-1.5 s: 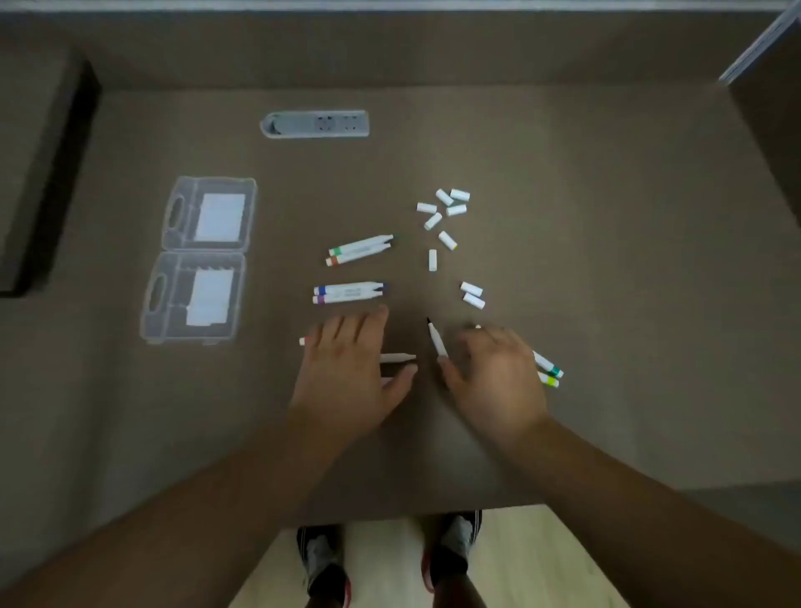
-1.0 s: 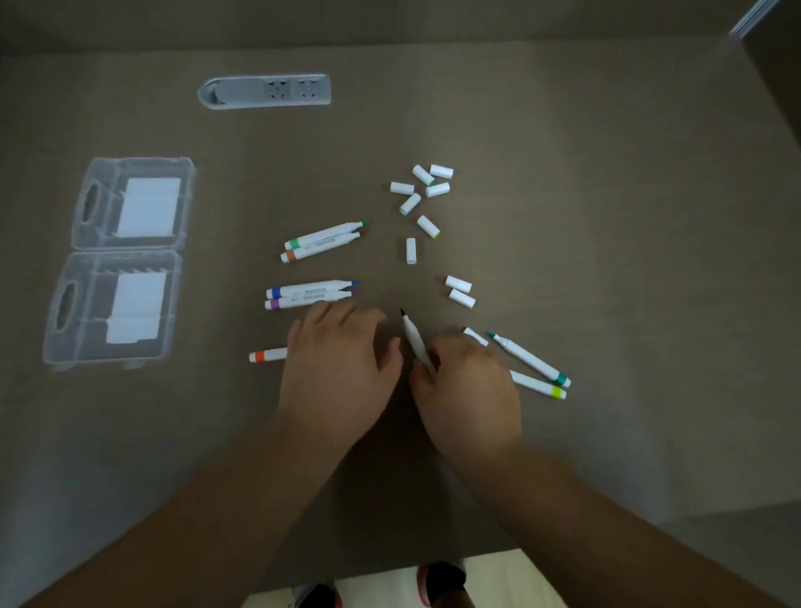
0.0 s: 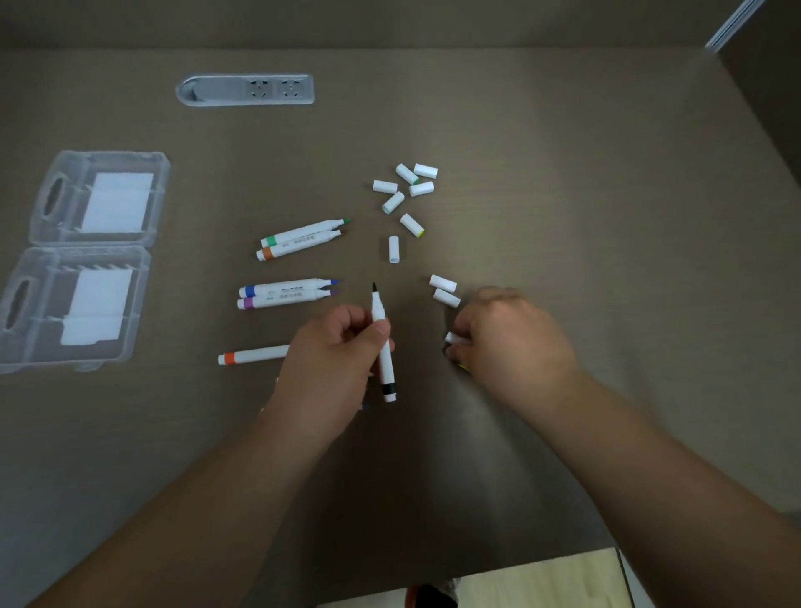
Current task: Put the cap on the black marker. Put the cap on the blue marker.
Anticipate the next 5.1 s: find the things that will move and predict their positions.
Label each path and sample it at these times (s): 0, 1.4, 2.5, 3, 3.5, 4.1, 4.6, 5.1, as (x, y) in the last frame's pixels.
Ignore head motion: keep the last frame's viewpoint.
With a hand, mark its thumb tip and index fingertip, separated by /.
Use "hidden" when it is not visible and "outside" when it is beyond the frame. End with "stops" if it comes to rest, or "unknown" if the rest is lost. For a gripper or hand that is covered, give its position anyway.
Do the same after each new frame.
black marker: (383, 343) (403, 328) (357, 343) (301, 448) (311, 452) stops
light blue marker: (315, 417) (315, 417) (315, 417) (315, 417) (315, 417) (351, 402) (371, 346) (360, 305)
white cap with black end: (454, 338) (435, 299) (387, 325) (330, 447) (341, 453) stops
white cap with red end: (447, 298) (447, 298) (447, 298) (447, 298) (447, 298) (447, 298) (438, 303) (412, 317)
left hand: (381, 316)/(389, 323) (402, 336)/(412, 337) (358, 346)/(369, 345) (290, 472)/(305, 451) (309, 435)/(317, 422) (332, 413)/(339, 404) (370, 315)/(375, 314) (360, 279)/(368, 282)
right hand: (449, 336)/(457, 337) (435, 298)/(429, 299) (417, 332)/(418, 318) (430, 325)/(426, 329) (481, 319)/(470, 322) (505, 320)/(502, 326) (441, 295)/(446, 299) (398, 308)/(407, 315)

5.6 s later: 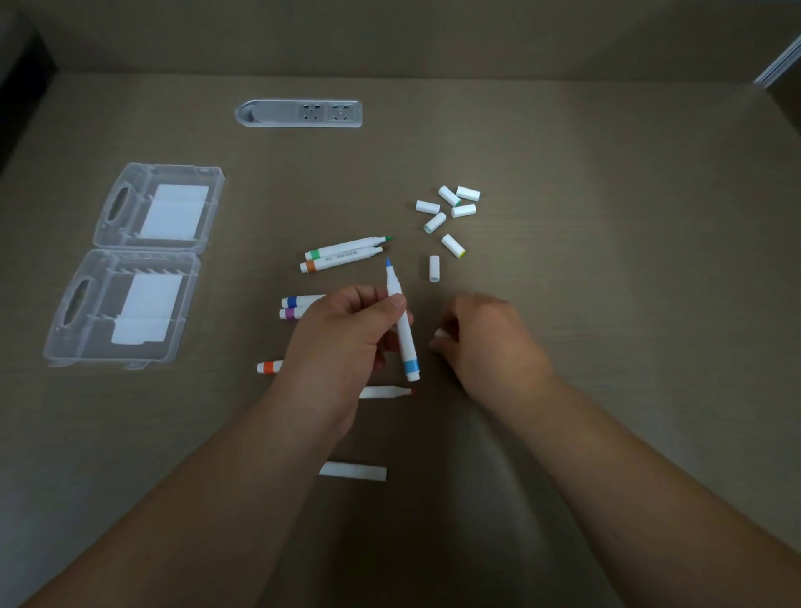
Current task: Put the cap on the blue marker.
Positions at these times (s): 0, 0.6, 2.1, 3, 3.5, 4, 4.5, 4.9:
light blue marker: (402, 321) (397, 315) (355, 274) (374, 264) (360, 279) (354, 279) (376, 231) (379, 228)
white cap with orange end: (476, 301) (468, 297) hidden hidden hidden (456, 308) stops
white cap with dark blue end: (434, 268) (434, 268) (415, 274) (426, 302) (411, 301) stops
white cap with yellow end: (453, 246) (453, 246) (453, 246) (453, 246) (453, 246) (448, 249) (429, 265) (440, 251)
left hand: (394, 297)/(403, 298) (392, 295)/(401, 298) (365, 264)/(374, 270) (377, 252)/(386, 258) (366, 267)/(379, 276) (361, 265)/(371, 271) (378, 222)/(386, 228) (380, 221)/(386, 224)
right hand: (434, 332)/(446, 330) (466, 302)/(465, 302) (414, 268)/(427, 277) (432, 315)/(428, 306) (408, 296)/(418, 300) (455, 248)/(451, 260) (418, 256)/(411, 262) (436, 259)/(440, 248)

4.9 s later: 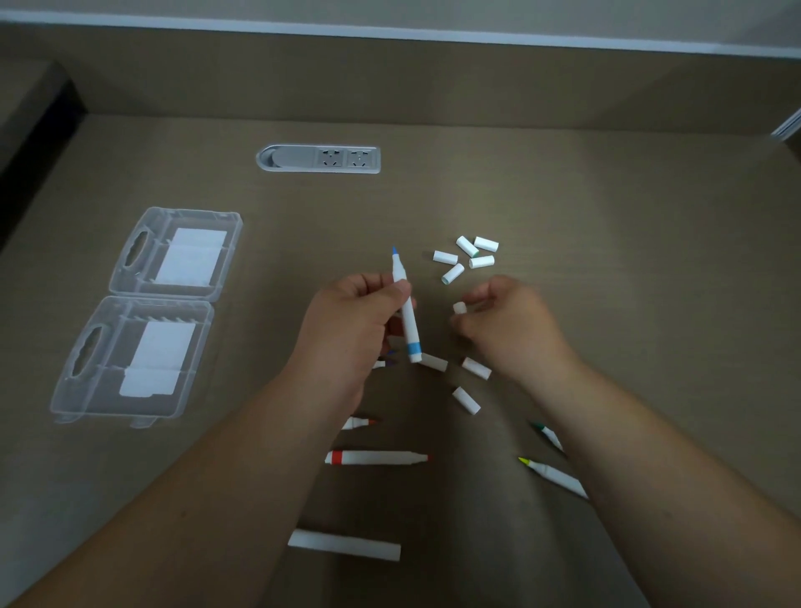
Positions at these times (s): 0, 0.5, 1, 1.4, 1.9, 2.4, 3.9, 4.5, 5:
light blue marker: (405, 305) (396, 311) (401, 311) (405, 302) (411, 293) (402, 295) (404, 286) (395, 273) (403, 265)
white cap with yellow end: (459, 308) (451, 323) stops
white cap with teal end: (453, 273) (451, 275) (453, 283) (455, 290) (455, 298) (472, 310) stops
white cap with brown end: (482, 262) (482, 262) (482, 262) (482, 262) (482, 262) (479, 261) (441, 286) stops
white cap with purple end: (444, 257) (444, 257) (444, 257) (444, 257) (444, 257) (444, 257) (439, 254) (428, 270) (440, 275)
left hand: (401, 281)/(407, 284) (389, 288)/(397, 290) (394, 288)/(402, 292) (401, 280)/(408, 283) (408, 269)/(413, 277) (401, 273)/(409, 281) (400, 265)/(407, 269) (391, 251)/(396, 255) (399, 240)/(404, 246)
right hand: (456, 317)/(460, 307) (473, 277)/(447, 264) (461, 290)/(464, 294) (456, 303)/(449, 289) (454, 311)/(449, 301) (502, 271)/(483, 255) (445, 261)/(449, 264) (431, 279)/(421, 262) (437, 271)/(429, 276)

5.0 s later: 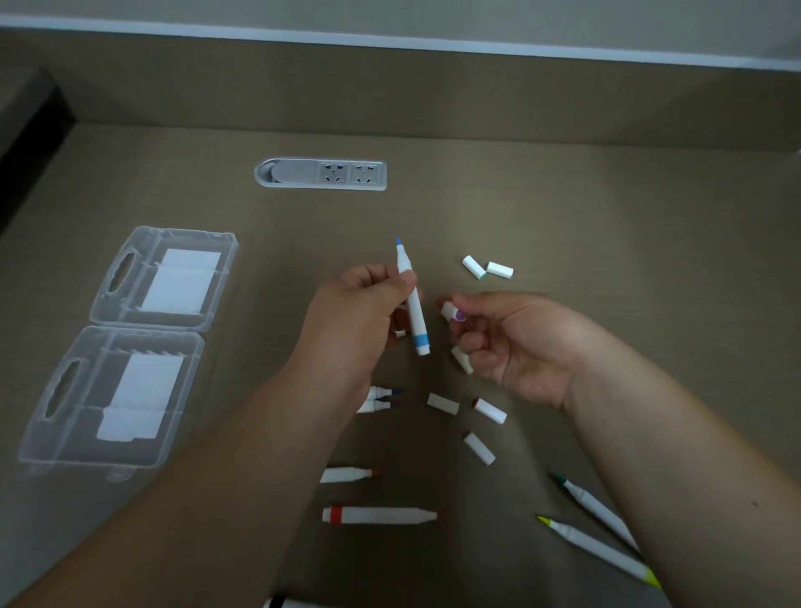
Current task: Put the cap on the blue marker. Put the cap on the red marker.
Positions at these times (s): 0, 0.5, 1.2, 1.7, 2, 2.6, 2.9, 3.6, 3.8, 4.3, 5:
light blue marker: (412, 297) (411, 306) (412, 309) (429, 309) (425, 340) (410, 386) (414, 412) outside outside stops
red marker: (382, 515) (382, 515) (382, 515) (382, 515) (382, 515) (382, 515) (382, 515) (382, 515) (381, 516) (392, 540) (383, 449)
white cap with purple end: (453, 312) (472, 301) stops
white cap with light blue end: (499, 270) (499, 270) (498, 278) (474, 326) (472, 302) (449, 351) (439, 381) (405, 588) (396, 584) stops
left hand: (408, 272)/(414, 278) (404, 283)/(412, 288) (406, 287)/(412, 288) (424, 284)/(433, 289) (426, 318)/(438, 319) (410, 369)/(424, 364) (420, 388)/(428, 394) (381, 595)/(393, 579) outside (385, 560)/(391, 518) (384, 439)/(390, 437)
right hand: (449, 306)/(440, 310) (480, 299)/(488, 310) (493, 268)/(494, 276) (464, 321)/(462, 326) (474, 304)/(468, 300) (453, 348)/(448, 347) (448, 378)/(443, 380) (443, 477)/(439, 479) (408, 535)/(410, 509) (416, 554)/(436, 553) (471, 451)/(488, 452)

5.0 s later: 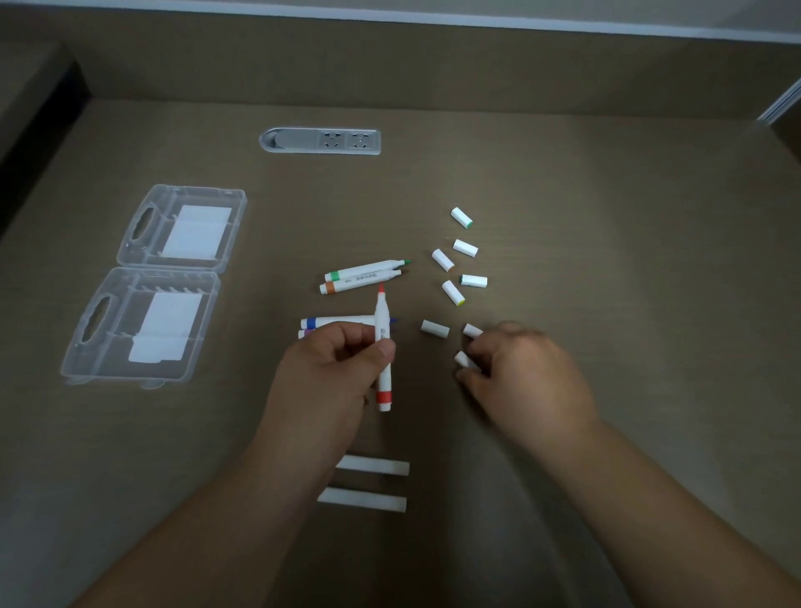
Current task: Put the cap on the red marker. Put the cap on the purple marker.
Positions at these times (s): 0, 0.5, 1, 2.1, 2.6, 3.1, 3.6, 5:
red marker: (383, 349) (404, 332) (395, 349) (387, 405) (380, 423) stops
purple marker: (303, 335) (303, 335) (303, 335) (303, 335) (303, 335) (353, 334) (375, 311) (405, 309)
white cap with red end: (464, 361) (447, 362) (462, 337) (429, 403) (425, 419) stops
white cap with orange end: (472, 331) (472, 331) (472, 331) (472, 331) (472, 331) hidden hidden (445, 340)
white cap with dark blue end: (434, 328) (434, 328) (434, 328) (434, 328) (434, 328) (434, 328) (409, 344) (428, 373)
left hand: (384, 338)/(389, 338) (403, 325)/(412, 325) (396, 341)/(406, 331) (396, 405)/(401, 403) (350, 331)/(358, 316) (349, 333)/(352, 327) (374, 305)/(379, 290) (407, 306)/(416, 297)
right hand: (460, 362)/(475, 365) (434, 360)/(440, 363) (457, 337)/(454, 327) (414, 412)/(406, 406) (409, 428)/(397, 416) (437, 341)/(438, 337) (413, 355)/(406, 346) (443, 351)/(442, 345)

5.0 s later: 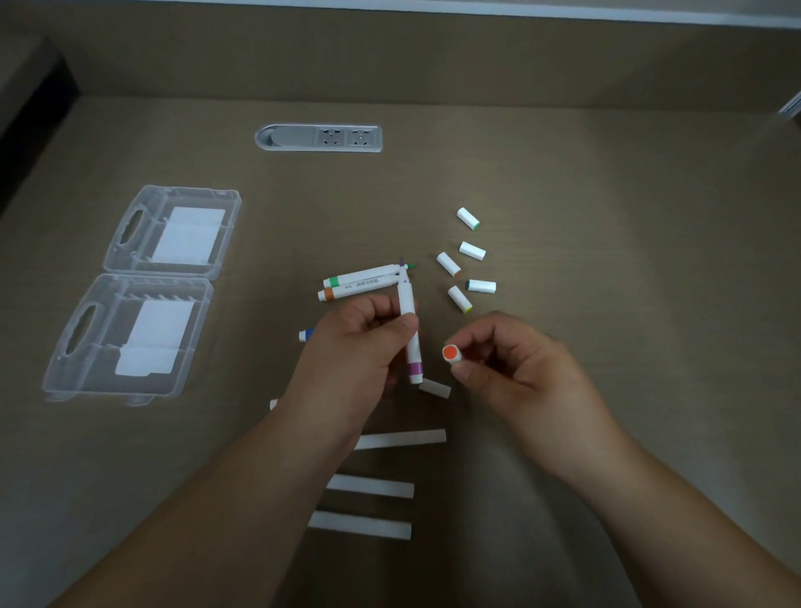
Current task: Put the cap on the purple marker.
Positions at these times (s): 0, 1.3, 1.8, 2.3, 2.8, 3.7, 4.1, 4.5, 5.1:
purple marker: (409, 322) (386, 307) (385, 306) (376, 310) (396, 286) (393, 279) (387, 271) (401, 261) (397, 268)
white cap with yellow end: (461, 300) (434, 337) (445, 316) (425, 340) stops
white cap with teal end: (481, 286) (481, 286) (480, 285) (479, 285) (451, 307) (457, 311) (457, 311) hidden hidden
white cap with brown end: (448, 263) (448, 263) (448, 263) (448, 263) (448, 263) (448, 263) (447, 264) (443, 293) (436, 278)
left hand: (410, 316)/(421, 306) (385, 302)/(397, 292) (386, 301)/(398, 290) (376, 306)/(391, 296) (395, 282)/(405, 271) (394, 276)/(406, 269) (388, 270)/(400, 261) (400, 260)/(411, 257) (397, 266)/(409, 260)
right hand: (451, 366)/(450, 361) (426, 333)/(427, 333) (443, 318)/(453, 308) (490, 284)/(476, 269) (445, 322)/(449, 310) (465, 288)/(462, 284) (455, 260)/(447, 257) (432, 288)/(443, 291) (434, 278)/(436, 277)

